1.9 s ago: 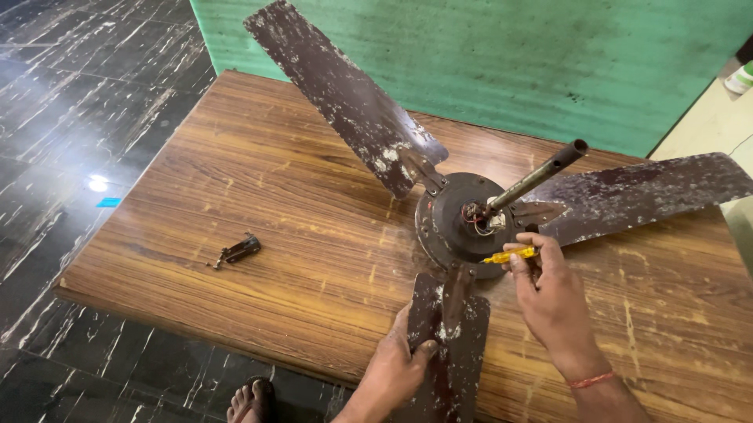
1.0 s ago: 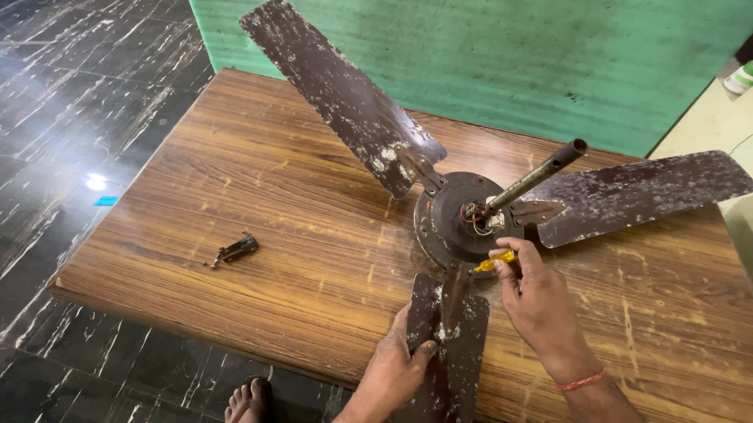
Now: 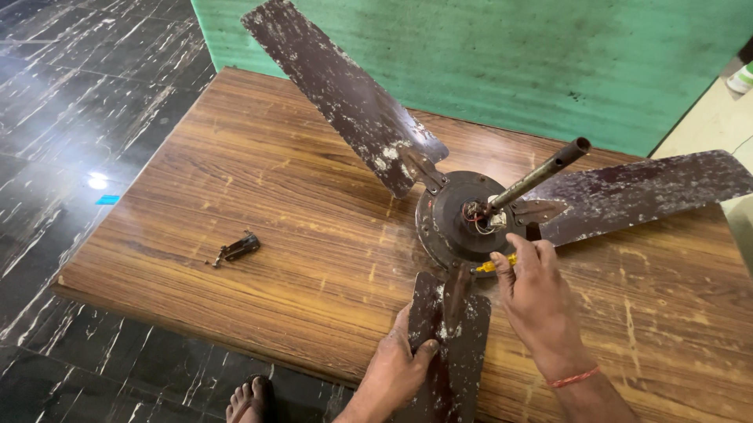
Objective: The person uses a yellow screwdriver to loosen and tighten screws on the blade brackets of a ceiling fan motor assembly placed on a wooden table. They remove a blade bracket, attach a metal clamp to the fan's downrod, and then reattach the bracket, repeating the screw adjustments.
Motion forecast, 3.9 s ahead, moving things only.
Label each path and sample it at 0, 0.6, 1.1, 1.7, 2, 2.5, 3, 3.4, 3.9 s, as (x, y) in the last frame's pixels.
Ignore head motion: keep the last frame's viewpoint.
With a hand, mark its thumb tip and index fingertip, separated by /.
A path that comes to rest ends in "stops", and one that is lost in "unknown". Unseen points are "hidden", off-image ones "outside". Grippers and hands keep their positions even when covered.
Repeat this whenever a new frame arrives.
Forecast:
yellow screwdriver: (494, 264) (493, 263) (492, 264) (487, 262) (490, 261) (491, 261) (494, 260) (470, 247) (396, 270)
left hand: (431, 342)/(418, 299) (430, 344)/(419, 300) (430, 343)/(417, 299) (430, 342)/(418, 300) (429, 343)/(416, 301) (430, 342)/(416, 300) (429, 343)/(415, 301) (430, 341)/(413, 299) (421, 327)/(402, 298)
right hand: (497, 260)/(515, 242) (488, 263)/(507, 231) (491, 264)/(513, 231) (482, 255)/(489, 248) (483, 258)/(493, 249) (487, 264)/(487, 242) (498, 250)/(511, 225) (491, 260)/(496, 256) (453, 284)/(453, 262)

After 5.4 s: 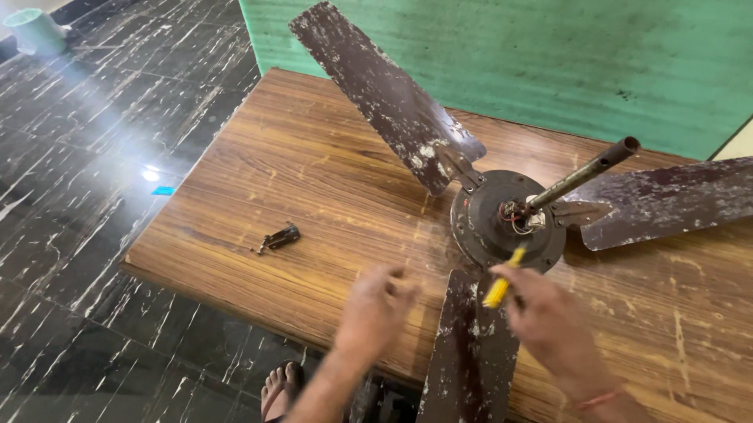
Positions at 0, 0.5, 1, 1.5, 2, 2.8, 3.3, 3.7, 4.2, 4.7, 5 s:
yellow screwdriver: (501, 283) (579, 322) (576, 324) hidden hidden hidden (599, 321) stops
black metal shackle clamp: (282, 237) (295, 231) (226, 237) (231, 249) hidden hidden hidden (472, 381) (474, 372) (471, 359) (474, 361)
small metal bolt: (261, 247) (261, 247) (261, 247) (261, 247) (261, 243) (266, 243) (472, 342) (483, 347) (494, 332) (492, 318) (486, 318)
left hand: (413, 297)/(404, 281) (303, 240)/(294, 223) (211, 219)/(219, 221) (248, 238)/(239, 241) (261, 246)/(254, 247) (271, 249)/(262, 269) (468, 340)/(469, 348) (480, 347)/(479, 358) (489, 339)/(488, 342) (486, 323)/(491, 326) (483, 322)/(491, 324)
right hand: (508, 295)/(495, 272) (589, 332)/(576, 307) (576, 317)/(578, 286) (560, 321)/(564, 289) (553, 320)/(557, 287) (557, 321)/(558, 292) (480, 360)/(472, 355) (493, 358)/(487, 344) (519, 347)/(522, 350) (540, 407)/(524, 397) (527, 385)/(526, 388)

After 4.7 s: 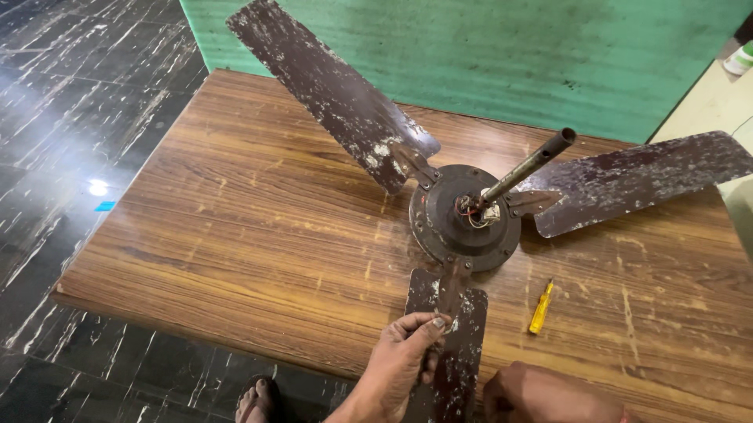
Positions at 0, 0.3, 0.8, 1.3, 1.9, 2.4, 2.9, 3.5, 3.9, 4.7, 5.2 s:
small metal bolt: (445, 318) (439, 319) (454, 323) (454, 328) (453, 326) (453, 331) (455, 332) (458, 332) (461, 335) (467, 333) (460, 326)
small dark nut: hidden hidden hidden hidden hidden hidden hidden hidden (465, 334) (498, 294) (500, 299)
left hand: (442, 323)/(447, 325) (439, 323)/(448, 323) (447, 325)/(457, 318) (455, 337)/(448, 326) (454, 341)/(451, 332) (455, 342)/(452, 333) (455, 345)/(452, 335) (454, 341)/(452, 337) (457, 348)/(455, 344) (464, 335)/(467, 338) (461, 330)/(467, 333)
right hand: (498, 403)/(483, 394) (488, 380)/(487, 382) (458, 341)/(448, 330) (464, 325)/(467, 319) (462, 334)/(461, 316) (461, 342)/(456, 306) (466, 340)/(462, 327) (475, 340)/(465, 328) (469, 338)/(461, 325) (506, 308)/(500, 280) (461, 318)/(454, 321)

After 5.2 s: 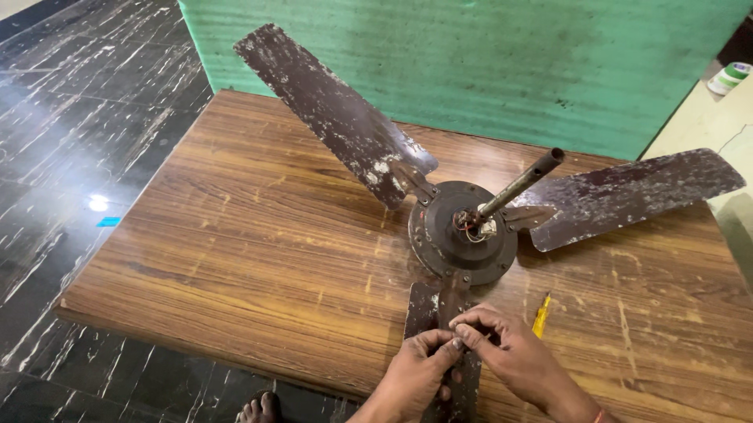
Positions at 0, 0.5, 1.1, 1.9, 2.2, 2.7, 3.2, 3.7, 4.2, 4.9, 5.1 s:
black metal shackle clamp: hidden (434, 326) (482, 148) (569, 127) (564, 124) (550, 120) (535, 123) (554, 160) (561, 186) (568, 123) (562, 116)
small metal bolt: (459, 338) (541, 234) (580, 160) (579, 157) (579, 156) (571, 155) (592, 168) (622, 168) (615, 180) (589, 184) (580, 177)
left hand: (461, 342)/(466, 345) (440, 335)/(431, 306) (495, 166)/(488, 148) (589, 152)/(564, 110) (583, 151)/(560, 119) (567, 144)/(551, 125) (555, 142)/(555, 126) (562, 177)/(567, 175) (565, 191)/(567, 191) (577, 136)/(564, 111) (560, 132)/(559, 110)
right hand: (461, 330)/(454, 333) (543, 239)/(535, 241) (588, 175)/(588, 160) (583, 169)/(580, 158) (584, 169)/(584, 160) (580, 170)/(580, 160) (598, 182)/(590, 167) (600, 167)/(581, 166) (589, 173)/(572, 179) (572, 180)/(561, 166) (582, 182)/(558, 162)

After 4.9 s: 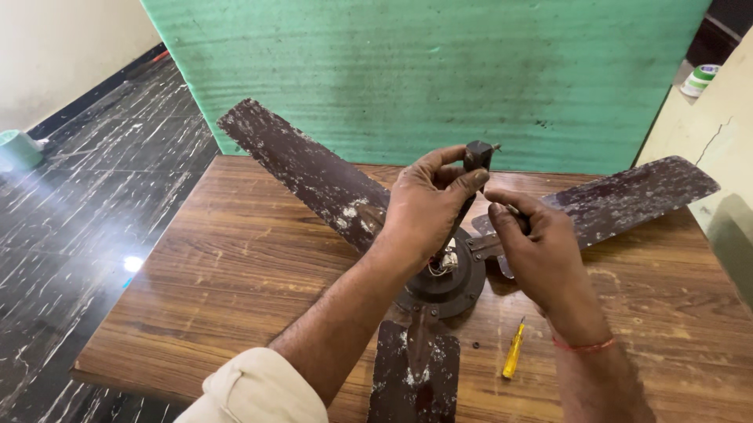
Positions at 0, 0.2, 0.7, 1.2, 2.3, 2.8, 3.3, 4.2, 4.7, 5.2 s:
black metal shackle clamp: (476, 161) (472, 154) (480, 168) (476, 178) (475, 181) (475, 185) (471, 189) (451, 186) (434, 186) (407, 183)
small metal bolt: (513, 211) (505, 206) (500, 210) (496, 209) (477, 208) (472, 213) (472, 211) (457, 209) hidden hidden
left hand: (483, 172)/(475, 149) (470, 170)/(472, 148) (470, 175)/(481, 153) (469, 182)/(476, 165) (465, 188)/(471, 171) (466, 191)/(471, 175) (459, 194)/(468, 176) (441, 199)/(446, 186) (427, 202)/(428, 189) (407, 199)/(406, 187)
right hand: (494, 210)/(487, 197) (505, 211)/(486, 194) (485, 211)/(476, 192) (490, 216)/(477, 194) (482, 216)/(479, 214) (471, 211)/(473, 212) (469, 212)/(483, 214) (464, 215)/(459, 200) (490, 342)/(482, 335) (490, 355)/(482, 338)

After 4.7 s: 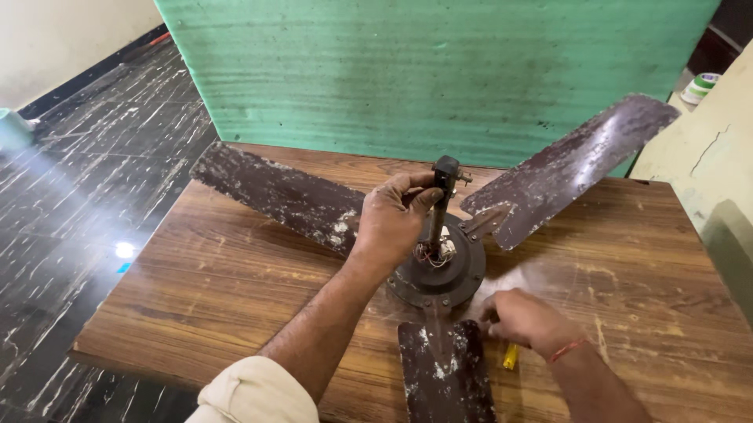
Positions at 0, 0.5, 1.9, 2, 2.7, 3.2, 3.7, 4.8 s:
black metal shackle clamp: (445, 176) (417, 173) (400, 152) (405, 152) (468, 161) (474, 170) (477, 189) (477, 189)
small dark nut: (485, 325) (480, 324) (714, 359) (742, 382) (694, 362) (569, 247) (488, 200) (437, 231)
left hand: (437, 193)/(438, 179) (417, 190)/(416, 177) (400, 170)/(398, 163) (403, 170)/(397, 164) (471, 182)/(456, 185) (467, 193)/(451, 192) (449, 194)/(440, 195) (456, 238)/(457, 244)
right hand: (491, 333)/(484, 327) (490, 346)/(483, 329) (680, 338)/(680, 337) (713, 359)/(706, 347) (658, 344)/(657, 345) (541, 237)/(542, 231) (496, 207)/(494, 206) (472, 242)/(464, 235)

